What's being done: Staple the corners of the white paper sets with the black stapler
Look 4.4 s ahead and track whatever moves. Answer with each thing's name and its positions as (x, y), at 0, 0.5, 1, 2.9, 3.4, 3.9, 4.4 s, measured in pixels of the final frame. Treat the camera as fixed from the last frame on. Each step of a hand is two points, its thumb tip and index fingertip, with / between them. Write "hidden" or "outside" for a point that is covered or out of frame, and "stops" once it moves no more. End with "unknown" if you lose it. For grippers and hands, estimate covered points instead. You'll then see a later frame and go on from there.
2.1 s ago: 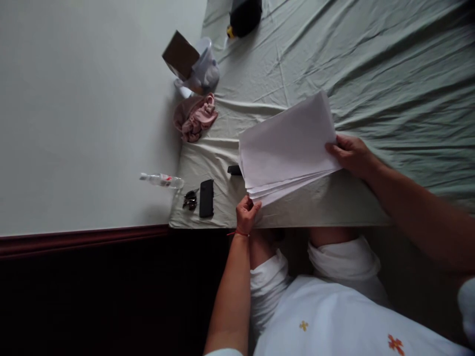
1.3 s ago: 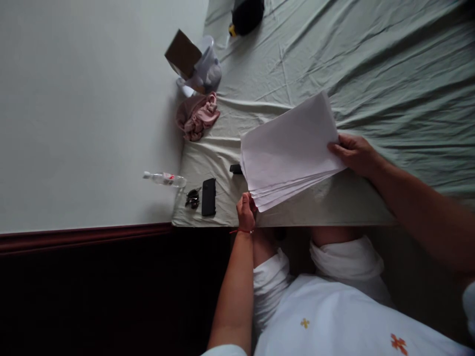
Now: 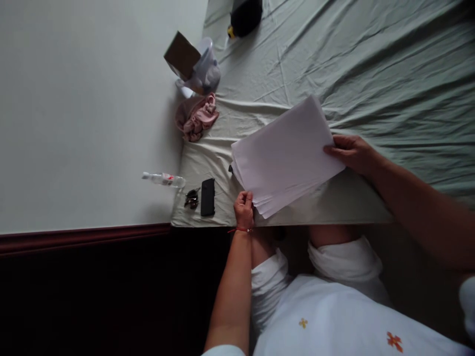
stack of white paper: (287, 156) (286, 145) (293, 152) (299, 156) (290, 150) (290, 159) (284, 149)
left hand: (252, 191)/(250, 198) (247, 182)/(236, 175) (249, 182)/(241, 178) (258, 187)/(252, 182) (259, 188)/(251, 177) (262, 191)/(254, 184) (256, 180)/(259, 179)
right hand: (322, 152)/(317, 149) (331, 151)/(327, 145) (324, 157)/(323, 156) (320, 170)/(317, 157) (320, 167)/(320, 156) (318, 170)/(317, 156) (317, 159)/(318, 160)

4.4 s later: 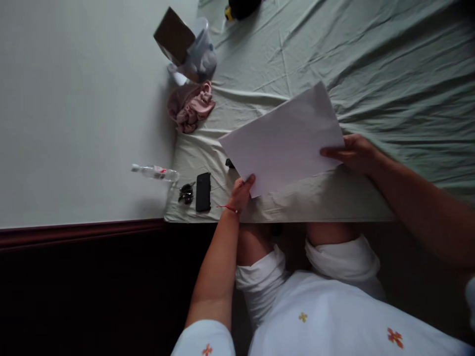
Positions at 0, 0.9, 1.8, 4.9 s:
stack of white paper: (286, 142) (287, 145) (299, 142) (284, 153)
left hand: (255, 175)/(257, 174) (257, 176)/(257, 176) (257, 178)/(253, 177) (243, 186)/(247, 194)
right hand: (321, 154)/(320, 155) (328, 148)/(330, 149) (334, 147)/(336, 146) (323, 156)/(318, 156)

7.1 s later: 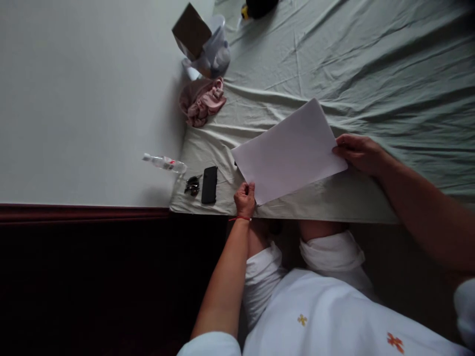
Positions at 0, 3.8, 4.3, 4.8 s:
stack of white paper: (290, 153) (292, 159) (289, 151) (292, 143)
left hand: (254, 181)/(252, 192) (251, 182)/(249, 192) (244, 180)/(243, 184) (229, 160)/(240, 158)

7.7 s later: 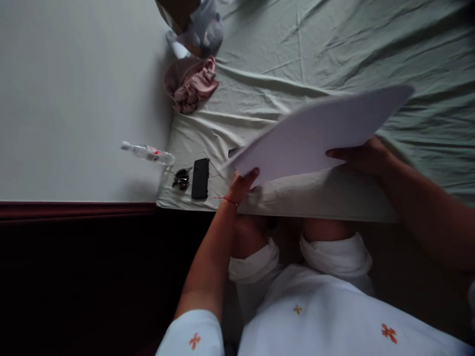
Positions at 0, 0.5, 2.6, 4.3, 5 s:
stack of white paper: (312, 136) (313, 118) (314, 151) hidden (313, 119)
black stapler: (233, 153) (233, 153) (233, 153) (247, 153) (246, 153)
left hand: (260, 171)/(259, 171) (253, 162)/(262, 173) (264, 171)/(261, 169) (239, 159)/(241, 150) (246, 163)/(247, 145)
right hand: (327, 156)/(333, 148) (337, 143)/(343, 140) unknown

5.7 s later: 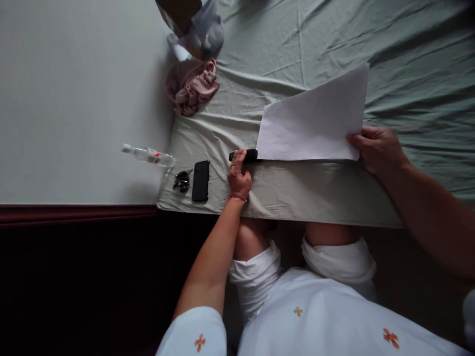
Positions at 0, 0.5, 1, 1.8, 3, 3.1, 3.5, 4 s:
stack of white paper: (315, 122) (316, 119) (318, 115) (299, 135) (305, 123) (307, 122) (306, 123) (302, 132)
left hand: (246, 173)/(247, 149) (243, 172)/(249, 150) (244, 172)/(244, 149) (249, 146)/(252, 148) (253, 149)/(255, 167) (258, 153)/(256, 164) (254, 153)/(256, 167) (249, 150)/(250, 165)
right hand: (343, 137)/(343, 139) (342, 137)/(342, 137) (346, 134)/(346, 133) (342, 142)/(339, 145) (347, 129)/(351, 131) (348, 128)/(353, 131) (348, 129)/(353, 131) (346, 131)/(350, 132)

